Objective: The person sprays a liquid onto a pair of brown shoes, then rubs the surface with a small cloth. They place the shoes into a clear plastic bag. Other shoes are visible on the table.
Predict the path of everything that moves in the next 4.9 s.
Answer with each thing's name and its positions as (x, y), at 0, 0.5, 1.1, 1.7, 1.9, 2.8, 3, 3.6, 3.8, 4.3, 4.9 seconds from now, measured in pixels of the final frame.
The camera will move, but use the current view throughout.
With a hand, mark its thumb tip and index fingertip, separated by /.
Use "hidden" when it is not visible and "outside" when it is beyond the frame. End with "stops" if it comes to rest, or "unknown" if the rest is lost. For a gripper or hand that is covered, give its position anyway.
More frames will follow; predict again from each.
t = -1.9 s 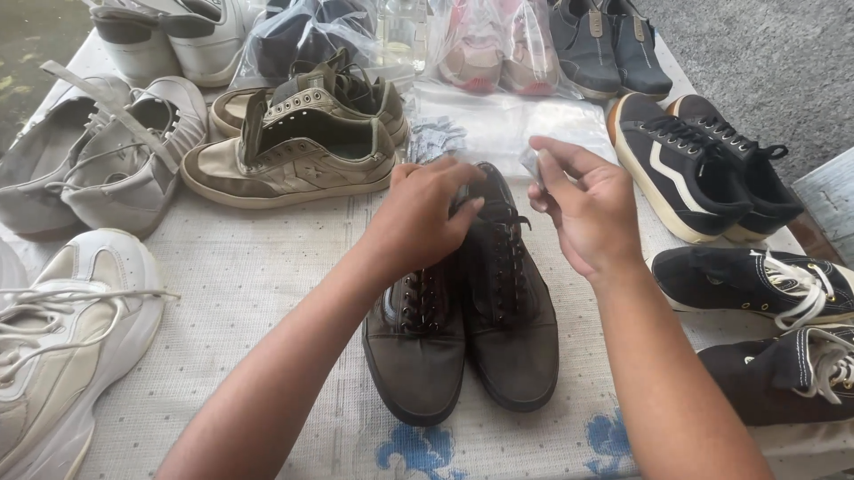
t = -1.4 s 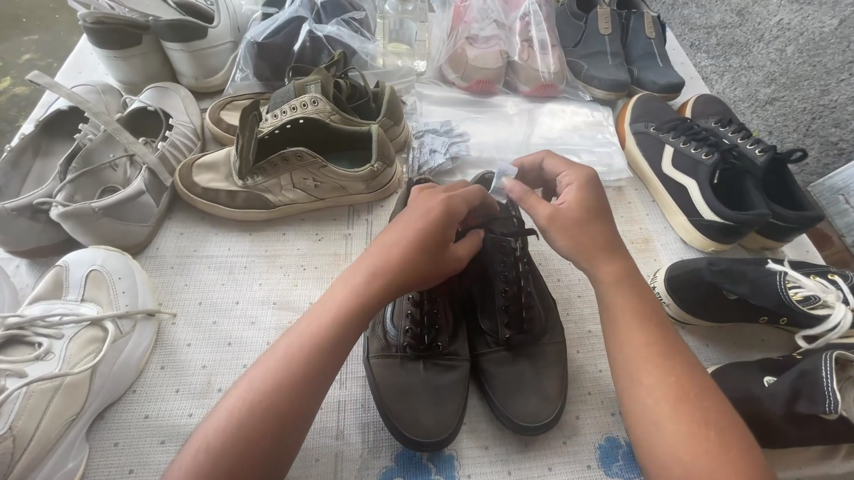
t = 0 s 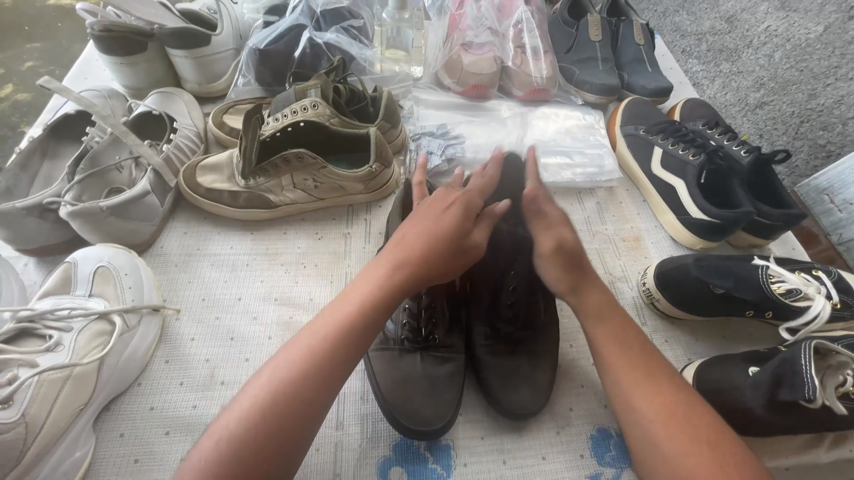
dark brown lace-up shoe: (512, 293) (529, 244) (511, 293) (502, 291) (504, 286) (503, 300) stops
small bag of silica gel packets: (435, 145) (435, 145) (435, 145) (435, 145) (435, 145) hidden hidden (455, 132) (453, 138) (459, 135) (458, 133)
left hand: (506, 206)/(499, 160) (524, 194)/(512, 117) (508, 191)/(469, 172) (469, 265)/(428, 200) (457, 267)/(389, 206) (455, 144)/(460, 124) (463, 168)/(476, 109) (453, 152)/(456, 111) (451, 153)/(458, 125) (457, 150)/(456, 120) (454, 149)/(457, 114)
right hand: (531, 182)/(529, 148) (598, 190)/(591, 101) (518, 177)/(501, 163) (482, 264)/(520, 218) (485, 267)/(516, 227) (526, 120)/(523, 132) (495, 110)/(491, 120) (519, 115)/(489, 114) (496, 139)/(485, 136) (476, 128)/(493, 139) (470, 136)/(481, 131)

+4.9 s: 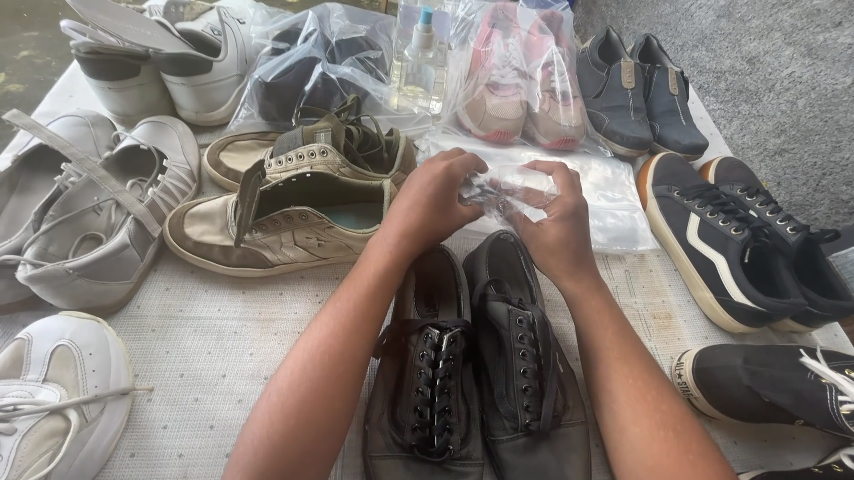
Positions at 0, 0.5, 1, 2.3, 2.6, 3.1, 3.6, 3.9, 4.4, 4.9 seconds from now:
small silica gel packet: hidden hidden hidden (500, 325) (467, 365) (459, 373) (479, 386) (465, 377) (477, 366) (470, 381)
small bag of silica gel packets: (483, 192) (485, 194) (486, 200) (448, 218) stops
left hand: (478, 210)/(483, 172) (478, 212)/(483, 179) (481, 220)/(483, 179) (482, 293)/(475, 300) (466, 360)/(466, 355) (463, 375)/(465, 357) (466, 414)/(480, 395) (456, 387)/(451, 367) (445, 412)/(461, 404) (453, 403)/(469, 409)
right hand: (498, 201)/(510, 195) (500, 200)/(508, 187) (492, 206)/(499, 197) (503, 359)/(504, 303) (469, 385)/(465, 363) (450, 407)/(461, 372) (477, 386)/(467, 382) (487, 368)/(478, 367) (499, 355)/(484, 350) (488, 361)/(466, 355)

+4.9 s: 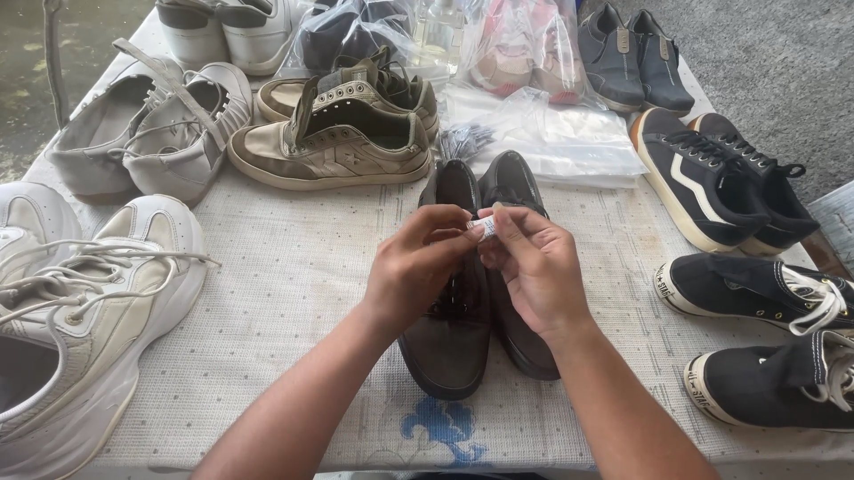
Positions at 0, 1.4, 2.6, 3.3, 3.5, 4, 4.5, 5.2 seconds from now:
dark brown lace-up shoe: (451, 296) (451, 296) (451, 296) (446, 283) (445, 284) (447, 283) (460, 272) (491, 188)
small silica gel packet: (483, 227) (472, 209) (478, 211) (472, 182) (462, 193) hidden hidden hidden
left hand: (469, 240)/(482, 240) (467, 219)/(462, 218) (467, 219)/(470, 212) (430, 196)/(434, 185) (424, 198)/(433, 189) (439, 196)/(427, 180) (465, 208)/(433, 155) (503, 169)/(484, 91)
right hand: (497, 212)/(480, 216) (494, 212)/(490, 187) (526, 188)/(508, 199) (487, 165)/(489, 171) (478, 176)/(478, 185) (460, 166)/(468, 170) (483, 175)/(474, 131) (523, 136)/(552, 62)

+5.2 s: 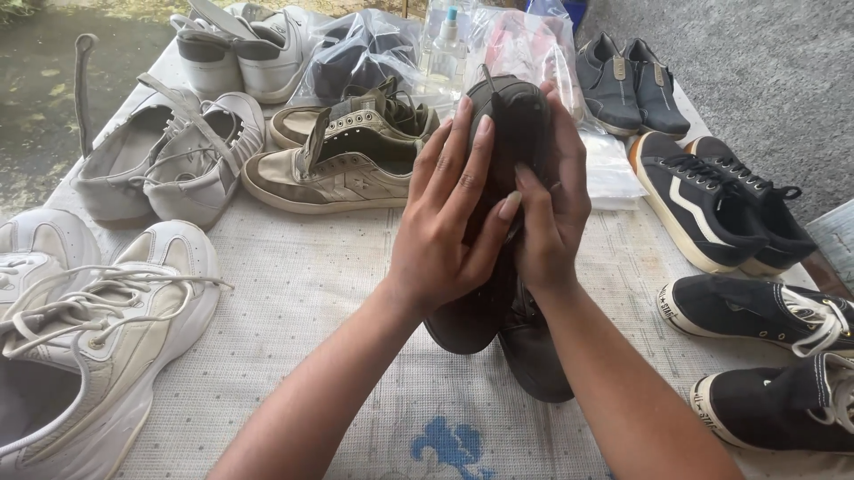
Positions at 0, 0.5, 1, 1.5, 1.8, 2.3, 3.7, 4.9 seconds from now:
dark brown lace-up shoe: (532, 333) (532, 333) (532, 333) (534, 290) (540, 287) (537, 290) stops
dark brown lace-up shoe: (496, 213) (462, 271) (457, 293) (460, 295) (461, 290) (463, 293) (453, 286) (453, 286)
small bag of silica gel packets: (469, 164) (469, 164) (469, 164) (469, 164) (469, 164) (469, 164) (510, 98) (629, 192)
left hand: (509, 199)/(490, 128) (487, 211)/(442, 156) (481, 225)/(440, 196) (482, 254)/(454, 197) (475, 246)/(458, 201) (500, 259)/(450, 207) (491, 144)/(490, 115) (479, 158)/(483, 136)
right hand: (528, 168)/(554, 101) (483, 197)/(485, 147) (479, 185)/(471, 172) (501, 252)/(545, 209) (530, 257)/(560, 219) (529, 257)/(561, 232) (524, 93)/(503, 91) (649, 183)/(638, 191)

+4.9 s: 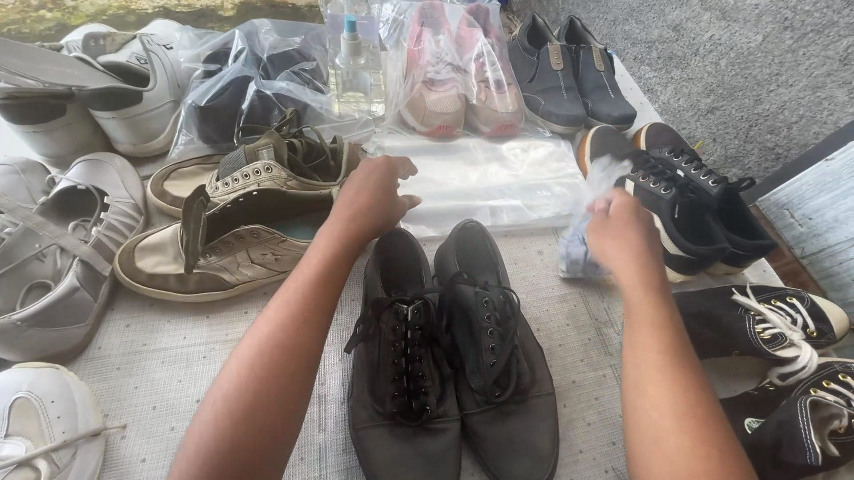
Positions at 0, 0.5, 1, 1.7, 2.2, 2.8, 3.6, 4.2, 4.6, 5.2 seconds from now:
small bag of silica gel packets: (582, 240) (581, 220) stops
clear plastic zip bag: (480, 180) (476, 176) (464, 180) (456, 161) (480, 135) (474, 169) (482, 114) (492, 75) (514, 61) (524, 66)
left hand: (411, 201)/(413, 173) (420, 225)/(424, 186) (426, 192)/(425, 188) (424, 130)/(421, 129) (441, 182)/(428, 162) (466, 199)/(441, 162) (470, 219)/(443, 145) (457, 192)/(440, 168) (449, 186)/(449, 153) (458, 178)/(449, 128)
right hand: (603, 206)/(591, 213) (490, 227)/(481, 204) (482, 192)/(486, 185) (482, 150)/(482, 143) (502, 119)/(493, 114) (476, 146)/(461, 141) (473, 90)/(469, 79) (520, 8)/outside outside (645, 41)/outside

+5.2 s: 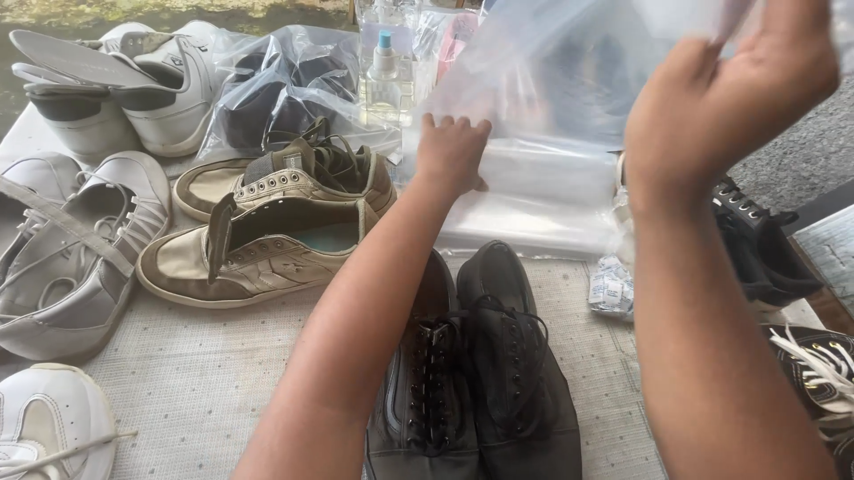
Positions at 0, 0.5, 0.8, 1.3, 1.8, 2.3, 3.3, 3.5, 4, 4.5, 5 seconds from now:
clear plastic zip bag: (574, 87) (608, 256) (564, 301) (485, 329) (464, 346) (425, 375) (412, 356) (429, 349) (405, 405) (374, 387) (470, 379)
left hand: (483, 191)/(477, 140) (370, 129)/(444, 126) (344, 203)/(413, 176) (247, 293)/(258, 298) (255, 372)/(269, 387) (265, 425)/(305, 402) (196, 324)/(212, 316) (176, 327)/(193, 316) (235, 329)/(246, 318) (195, 317)/(191, 313) (322, 358)/(259, 302)
right hand: (713, 69)/outside (682, 248)/(690, 230) (751, 333)/(693, 322) (652, 305)/(651, 308) (793, 262)/(752, 234) outside/(374, 449) (577, 251)/(582, 253) (627, 245)/(620, 250) (421, 378)/(419, 310) (547, 310)/(574, 263) (688, 269)/(680, 263)

